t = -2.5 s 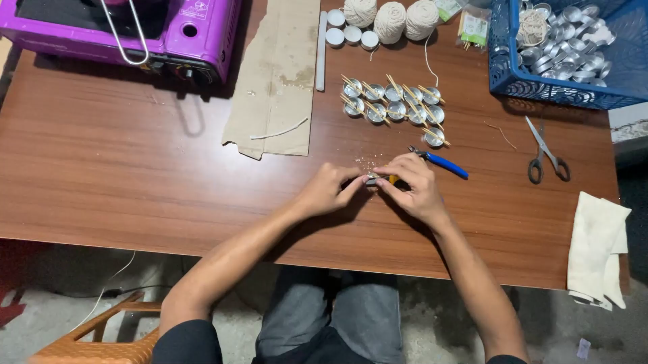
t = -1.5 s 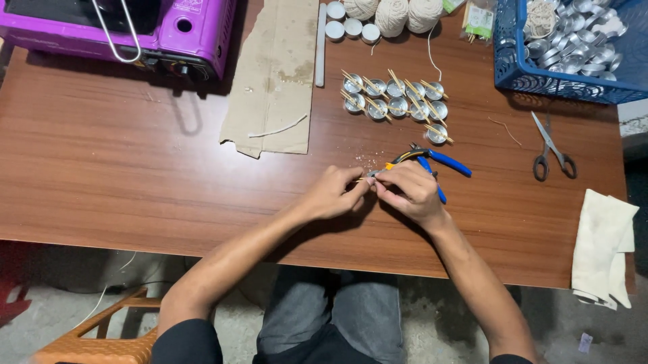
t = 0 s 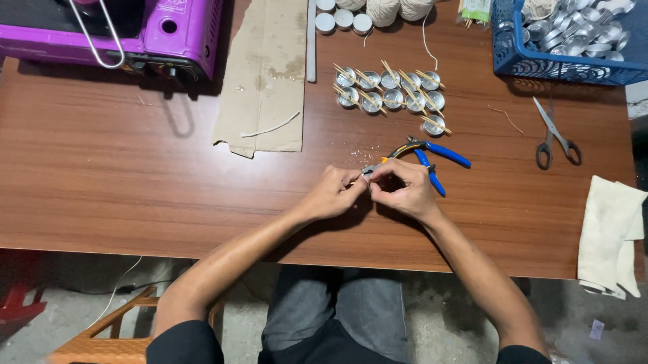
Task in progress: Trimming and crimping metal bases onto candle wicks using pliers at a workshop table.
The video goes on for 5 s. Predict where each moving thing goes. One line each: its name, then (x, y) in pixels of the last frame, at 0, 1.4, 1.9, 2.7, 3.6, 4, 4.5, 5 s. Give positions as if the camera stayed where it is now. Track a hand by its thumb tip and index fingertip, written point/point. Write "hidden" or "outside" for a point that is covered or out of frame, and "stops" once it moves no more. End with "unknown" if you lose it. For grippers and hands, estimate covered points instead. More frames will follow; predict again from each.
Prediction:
left hand: (366, 180)/(355, 197) (372, 196)/(360, 200) (371, 189)/(356, 203) (369, 185)/(351, 201) (367, 182)/(352, 198) (361, 177)/(356, 190) (362, 178)/(357, 189) (363, 187)/(360, 188)
right hand: (367, 183)/(371, 180) (375, 187)/(379, 199) (375, 184)/(369, 179) (370, 191)/(371, 183) (373, 184)/(367, 179) stops

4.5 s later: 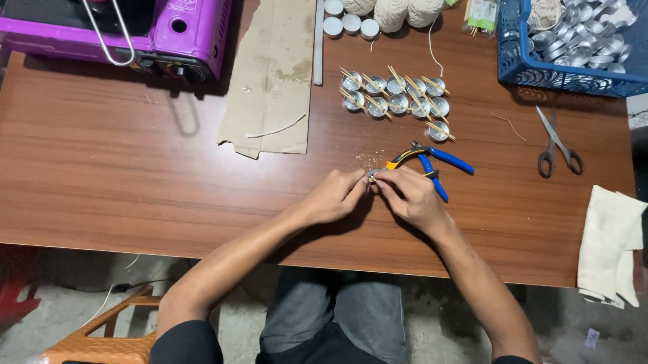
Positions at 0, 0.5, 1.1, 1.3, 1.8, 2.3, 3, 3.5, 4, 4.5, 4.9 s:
yellow and black needle-nose pliers: (394, 167) (394, 167) (394, 167) (394, 167) (394, 167) (394, 167) (393, 174) (407, 159) (398, 166) (392, 171) (392, 173)
wooden sticks holding a wick: (372, 179) (375, 182) (372, 179) (372, 180) (372, 178) (374, 174) (360, 151) (347, 138) (355, 148) (368, 162) (370, 163)
left hand: (367, 181)/(361, 192) (368, 190)/(364, 192) (367, 181)/(362, 189) (370, 182)/(363, 191) (367, 178)/(361, 188) (366, 175)/(361, 185) (350, 153)/(351, 168) (336, 140)/(343, 157) (343, 150)/(349, 168) (354, 160)/(359, 179) (356, 163)/(359, 182)
right hand: (378, 181)/(372, 178) (381, 183)/(375, 179) (378, 181)/(373, 176) (376, 180)/(372, 178) (378, 181)/(373, 176) (384, 178)/(381, 164) (389, 187)/(398, 167) (400, 172)/(415, 163) (387, 180)/(385, 176) (379, 188)/(384, 182) (377, 188)/(388, 188)

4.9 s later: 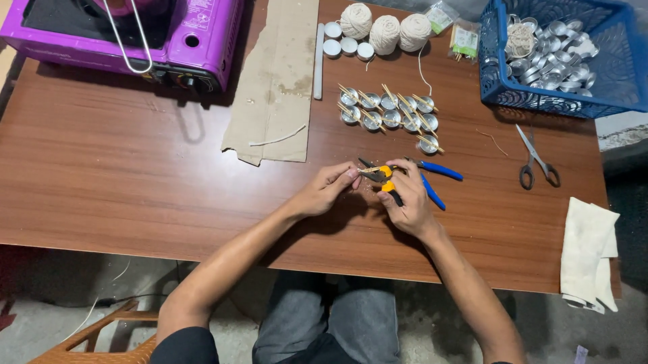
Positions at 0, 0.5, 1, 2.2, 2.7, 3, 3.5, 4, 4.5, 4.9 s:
left hand: (355, 170)/(357, 188) (356, 170)/(358, 190) (357, 172)/(359, 192) (359, 175)/(360, 194) (358, 173)/(360, 193) (359, 176)/(361, 194) (359, 176)/(360, 195) (362, 179)/(362, 197) stops

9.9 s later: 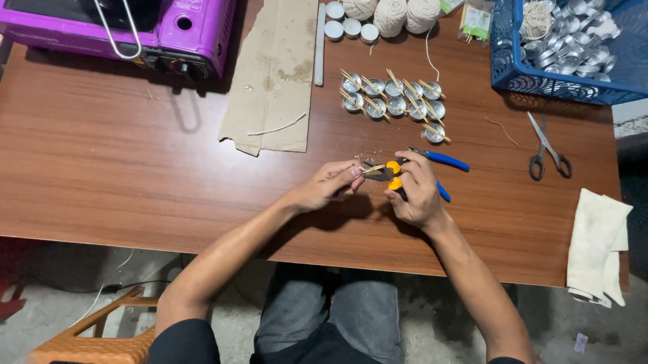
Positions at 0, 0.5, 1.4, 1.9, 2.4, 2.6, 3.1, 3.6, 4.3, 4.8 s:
wooden sticks holding a wick: (371, 169) (371, 166) (369, 159) (369, 157) (367, 154) (364, 153) (369, 153) (370, 161) stops
left hand: (360, 168)/(358, 188) (358, 167)/(357, 186) (357, 166)/(359, 175) (357, 166)/(357, 175) (356, 161)/(356, 174) (353, 159)/(356, 172) (356, 163)/(357, 174) (355, 161)/(356, 183) (358, 167)/(358, 180) (357, 166)/(360, 178)
right hand: (384, 193)/(398, 186) (384, 192)/(398, 184) (388, 185)/(392, 190) (383, 184)/(389, 191) (382, 180)/(386, 190) (390, 178)/(389, 188) (381, 182)/(386, 192) stops

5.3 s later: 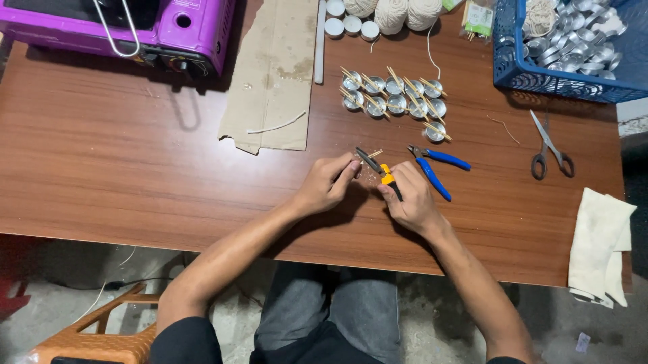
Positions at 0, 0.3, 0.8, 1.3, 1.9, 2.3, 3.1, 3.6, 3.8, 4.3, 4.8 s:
yellow and black needle-nose pliers: (387, 176) (393, 168) (383, 161) (408, 168) (464, 191) stops
wooden sticks holding a wick: (370, 157) (355, 145) (342, 125) (337, 121) (340, 125) (338, 121) (338, 123) (342, 126) (342, 125) (357, 142) (371, 166)
blue-handled flush cutters: (432, 164) (432, 164) (432, 164) (432, 164) (492, 185) (502, 186) stops
empty aluminum tealight cup: hidden hidden hidden hidden hidden hidden hidden (443, 112) (414, 132) stops
left hand: (357, 163)/(358, 177) (344, 151)/(351, 169) (329, 132)/(335, 154) (326, 130)/(332, 151) (328, 132)/(334, 153) (326, 128)/(332, 149) (327, 131)/(329, 151) (331, 131)/(337, 152) (329, 131)/(336, 152) (347, 145)/(343, 165) (358, 170)/(353, 179)
right hand: (379, 186)/(389, 190) (386, 181)/(397, 181) (377, 172)/(389, 172) (396, 179)/(410, 178) (452, 198)/(463, 200) (532, 141)/(551, 146) (535, 36)/(569, 58) (446, 130)/(447, 125) (414, 145)/(409, 143) (407, 146)/(411, 135) (383, 167)/(383, 157)

